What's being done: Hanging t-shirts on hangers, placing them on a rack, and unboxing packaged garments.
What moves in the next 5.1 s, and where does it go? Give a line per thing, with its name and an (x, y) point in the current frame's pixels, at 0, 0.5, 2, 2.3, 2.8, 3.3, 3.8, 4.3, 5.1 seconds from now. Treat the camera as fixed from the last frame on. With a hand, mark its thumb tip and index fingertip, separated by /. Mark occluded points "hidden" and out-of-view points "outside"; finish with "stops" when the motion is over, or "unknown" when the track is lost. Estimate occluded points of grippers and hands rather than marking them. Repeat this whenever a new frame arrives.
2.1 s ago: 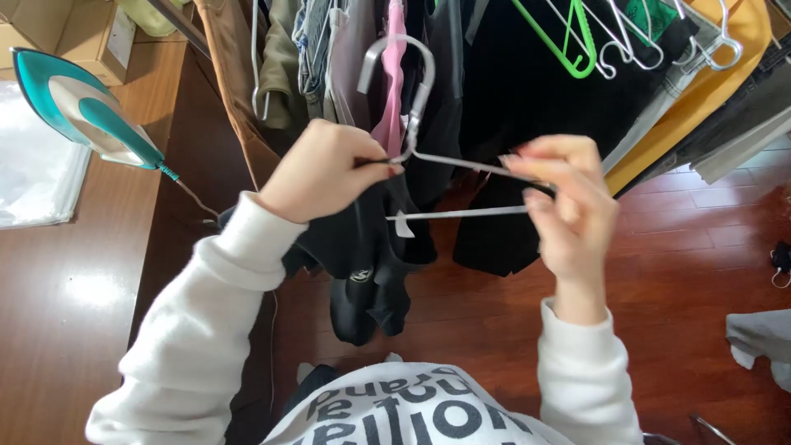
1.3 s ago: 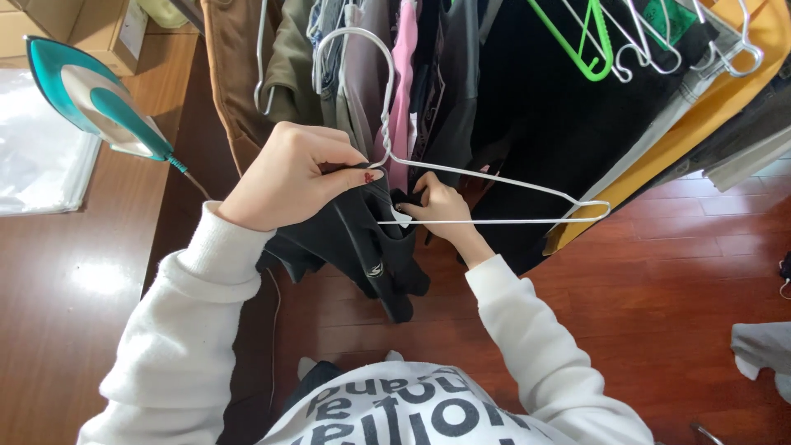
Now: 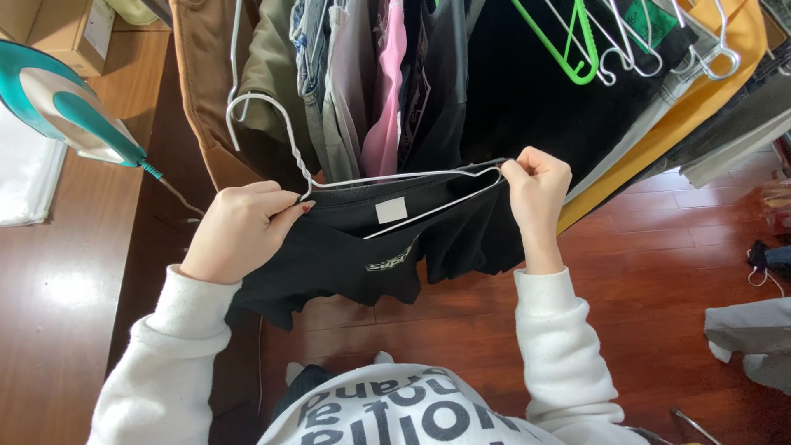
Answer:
white wire hanger: (310, 187) (369, 198) (700, 191) (687, 126) outside outside hidden hidden hidden
black t-shirt with logo: (377, 257) (383, 270) (580, 296) (612, 276) (542, 117) (510, 109) (443, 72) hidden hidden
left hand: (299, 204)/(295, 217) (355, 214)/(354, 220) (400, 191)/(389, 166) (415, 189)/(405, 184) (415, 172)/(409, 159) (394, 168)/(394, 164) (142, 163)/(148, 170) outside outside
right hand: (508, 171)/(512, 185) (440, 198)/(454, 217) (787, 263)/(781, 267) outside outside (536, 2)/(543, 13) (178, 172)/(150, 153) outside outside

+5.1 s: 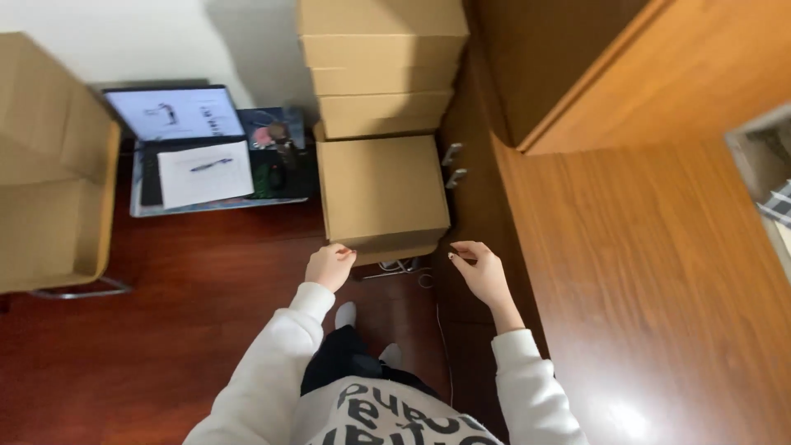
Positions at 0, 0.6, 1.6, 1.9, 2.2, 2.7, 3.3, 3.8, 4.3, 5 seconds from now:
brown cardboard mailer box: (382, 192) (382, 192) (379, 175) (370, 181) (353, 215) (394, 214) (630, 335) (720, 298) (741, 285) (747, 288)
left hand: (354, 256)/(350, 257) (330, 226)/(316, 223) (342, 193)/(317, 179) (325, 197)/(315, 183) (296, 209)/(289, 198) (314, 181)/(324, 145) (570, 270)/(589, 244) (670, 242)/(686, 219) (694, 227)/(709, 207) (652, 212)/(620, 219)
right hand: (453, 257)/(453, 247) (421, 203)/(444, 196) (419, 179)/(440, 182) (412, 181)/(429, 166) (406, 219)/(422, 215) (474, 311)/(505, 303) outside (746, 390)/(782, 404) (764, 370)/outside (758, 397)/(727, 394)

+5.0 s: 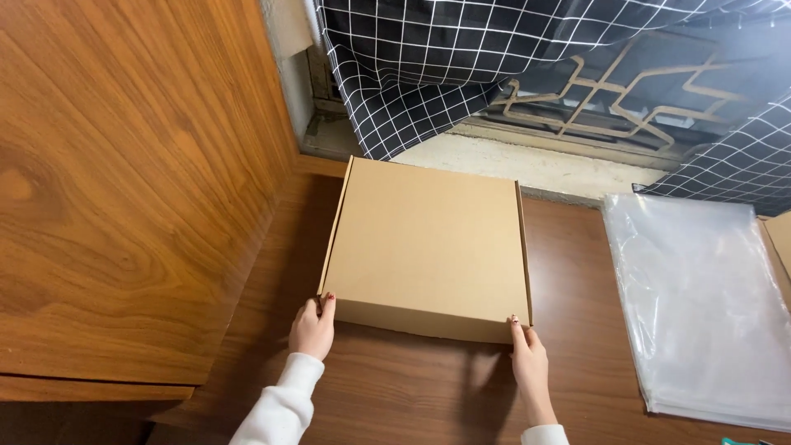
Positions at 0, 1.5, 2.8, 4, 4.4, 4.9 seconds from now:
brown cardboard mailer box: (429, 247) (434, 205) (420, 188) stops
dark garment in clear plastic bag: hidden (432, 238) (424, 252) (408, 255) (402, 257) (445, 247)
left hand: (329, 296)/(327, 316) (373, 213)/(358, 179) (366, 253)/(347, 245) (356, 235)/(355, 232) (361, 233)/(358, 232) (399, 224)/(391, 233)
right hand: (514, 319)/(507, 324) (471, 141)/(521, 85) (486, 267)/(500, 241) (461, 255)/(469, 255) (452, 264)/(462, 266) (505, 264)/(524, 258)

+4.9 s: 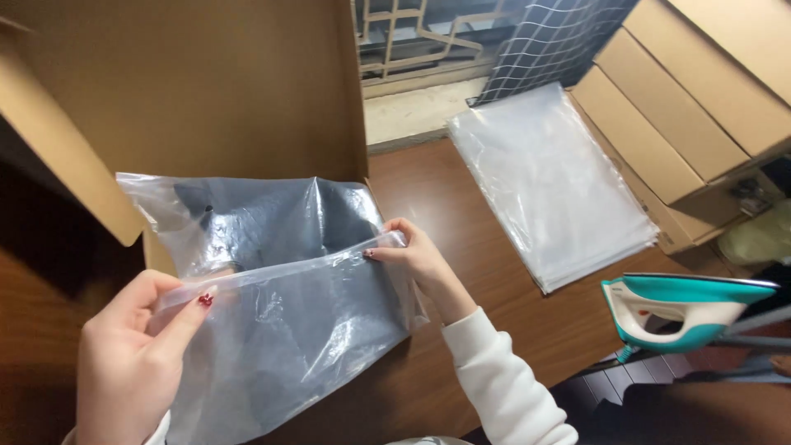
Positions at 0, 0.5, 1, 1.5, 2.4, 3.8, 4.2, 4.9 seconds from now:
brown cardboard mailer box: (235, 167) (235, 167) (235, 167) (235, 167) (224, 253) (283, 335) (276, 324) (247, 322)
dark garment in clear plastic bag: (284, 284) (521, 237) (514, 256) (496, 273) stops
left hand: (207, 295)/(204, 309) (453, 231)/(449, 231) (471, 278)/(461, 240) (402, 208)/(399, 189) (109, 206)/(81, 211) outside outside/(196, 442) (47, 440)/outside
right hand: (367, 254)/(384, 238) (569, 225)/(591, 206) (551, 238)/(587, 208) (509, 180)/(529, 156) (333, 142)/(355, 112) (453, 323)/(438, 291) (430, 349)/(411, 289) (436, 206)/(439, 226)

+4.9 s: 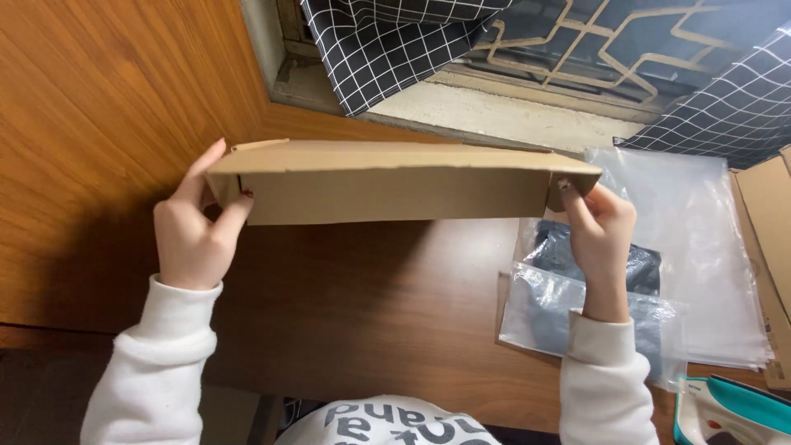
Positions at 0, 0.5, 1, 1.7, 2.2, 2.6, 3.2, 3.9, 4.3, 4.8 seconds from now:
brown cardboard mailer box: (398, 185) (400, 151) (397, 148) (398, 159) (403, 172) (388, 187) (384, 195) (386, 205) (369, 239) (348, 376)
left hand: (242, 198)/(221, 140) (230, 99)/(196, 144) (227, 73)/(204, 137) (210, 77)/(226, 70) (240, 165)/(204, 96) (268, 254)/(245, 208) (370, 224)/(357, 192) (320, 244)/(287, 209) (296, 294)/(242, 268) outside
right hand: (566, 188)/(560, 207) (606, 113)/(640, 159) (600, 108)/(634, 151) (600, 109)/(585, 106) (558, 200)/(597, 150) (499, 269)/(527, 235) (384, 220)/(403, 191) (441, 240)/(477, 212) (426, 270)/(461, 233) (441, 369)/(436, 313)

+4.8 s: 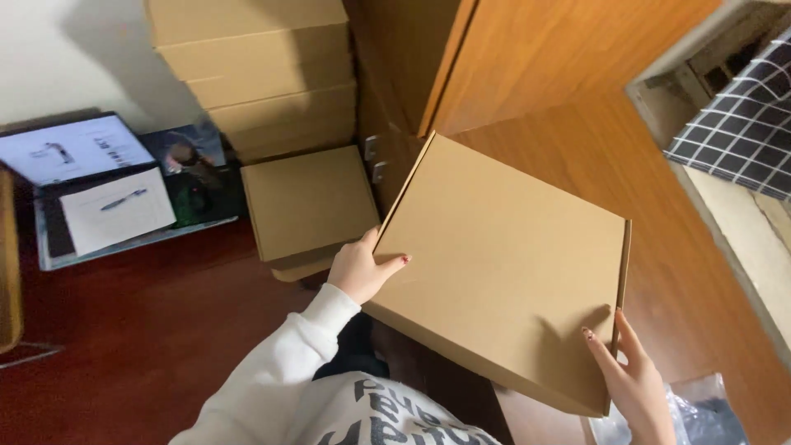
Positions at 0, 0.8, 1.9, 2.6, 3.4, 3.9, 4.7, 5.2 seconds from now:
brown cardboard mailer box: (504, 266) (155, 51) outside outside outside hidden hidden hidden
dark garment in clear plastic bag: (692, 418) (692, 418) (692, 418) (692, 418) (692, 418) (692, 418) outside (670, 375)
left hand: (408, 259)/(377, 234) (61, 106)/(40, 103) outside outside (374, 157)/(376, 150) (534, 333)/(536, 324) (622, 400)/(614, 390) (615, 303)/(615, 303)
right hand: (591, 333)/(616, 309) (276, 69)/(301, 35) outside outside (415, 223)/(433, 213) outside outside (706, 442)/outside

